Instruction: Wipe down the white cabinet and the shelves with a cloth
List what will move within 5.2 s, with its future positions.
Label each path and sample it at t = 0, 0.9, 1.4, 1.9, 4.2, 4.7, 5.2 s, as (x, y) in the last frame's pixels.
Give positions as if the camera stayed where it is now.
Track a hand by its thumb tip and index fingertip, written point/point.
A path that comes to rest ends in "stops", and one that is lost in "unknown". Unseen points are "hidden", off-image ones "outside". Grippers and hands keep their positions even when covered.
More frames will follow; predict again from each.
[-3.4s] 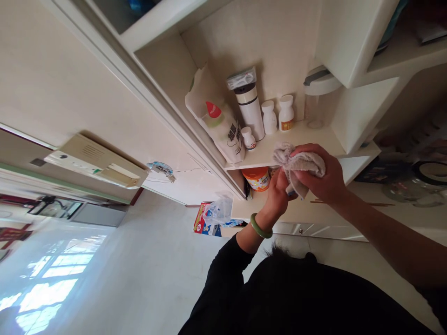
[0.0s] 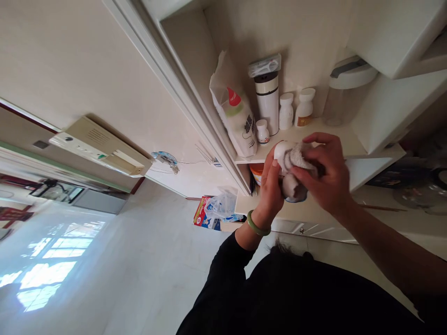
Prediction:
white cleaning cloth: (298, 169) (307, 170) (327, 172) (304, 167) (331, 167) (331, 163) (335, 164)
rounded white bottle: hidden (289, 163) (307, 173) hidden (304, 156) (316, 160) (314, 156)
right hand: (293, 168)/(299, 160) (298, 154)/(303, 149) (314, 133)/(316, 135) (296, 173)/(309, 142) (333, 143)/(310, 137) (328, 140)/(303, 139) (337, 150)/(308, 139)

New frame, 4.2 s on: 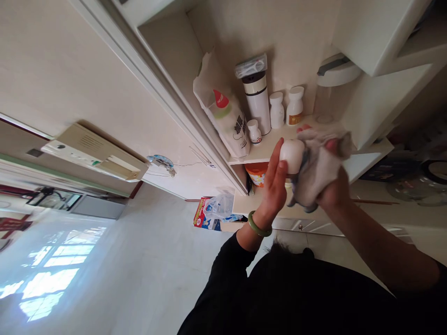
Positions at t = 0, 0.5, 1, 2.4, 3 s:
white cleaning cloth: (318, 166) (318, 162) (322, 163) hidden (295, 172)
rounded white bottle: (292, 155) (304, 159) (301, 155) (290, 155) (277, 148)
left hand: (288, 159)/(284, 140) (310, 176)/(295, 143) (299, 167)/(294, 139) (302, 162)/(290, 147) (278, 145)/(274, 141)

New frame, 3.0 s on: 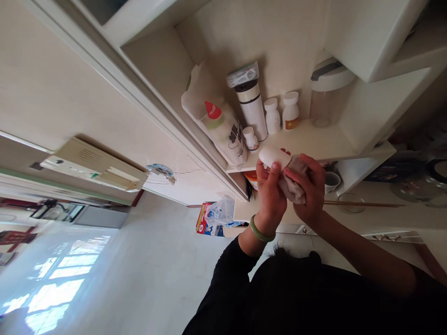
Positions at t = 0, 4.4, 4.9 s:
white cleaning cloth: (294, 181) (375, 232) (377, 237)
rounded white bottle: (274, 157) (287, 128) (287, 128)
left hand: (275, 155)/(271, 150) (347, 201)/(350, 198) (343, 212)/(336, 203)
right hand: (285, 185)/(283, 173) (365, 206)/(362, 207) (354, 209)/(353, 208)

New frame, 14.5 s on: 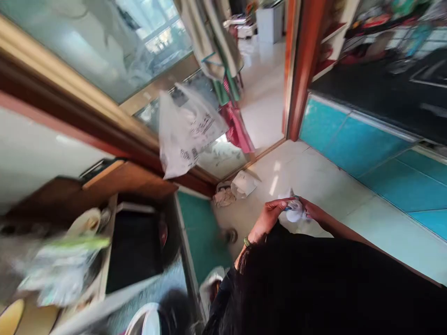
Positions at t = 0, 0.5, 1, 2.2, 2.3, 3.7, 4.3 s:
white cleaning cloth: (295, 209) (326, 131) (283, 71) (232, 32) (232, 31) outside outside
left hand: (288, 203)/(295, 206) (328, 95)/(312, 111) (284, 57)/(283, 73) (224, 36)/(224, 41) (225, 35)/(226, 39) outside outside
right hand: (295, 195)/(290, 196) (340, 131)/(321, 138) (288, 66)/(282, 84) (230, 28)/(231, 34) (230, 28)/(231, 33) outside outside

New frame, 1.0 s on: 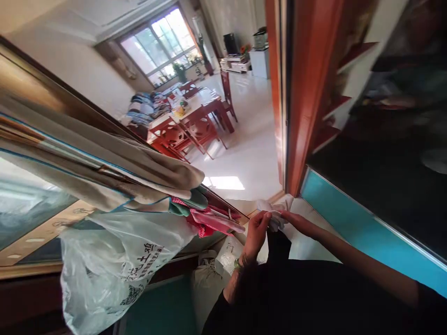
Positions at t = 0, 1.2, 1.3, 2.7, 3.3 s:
white cleaning cloth: (272, 217) (214, 97) (214, 96) (289, 39) (333, 14)
left hand: (272, 211)/(272, 224) (205, 100)/(206, 104) (207, 98)/(208, 102) (282, 45)/(285, 51) (329, 7)/(328, 11)
right hand: (280, 209)/(273, 215) (211, 93)/(213, 98) (212, 92)/(214, 96) (292, 24)/(293, 31) (342, 15)/(344, 19)

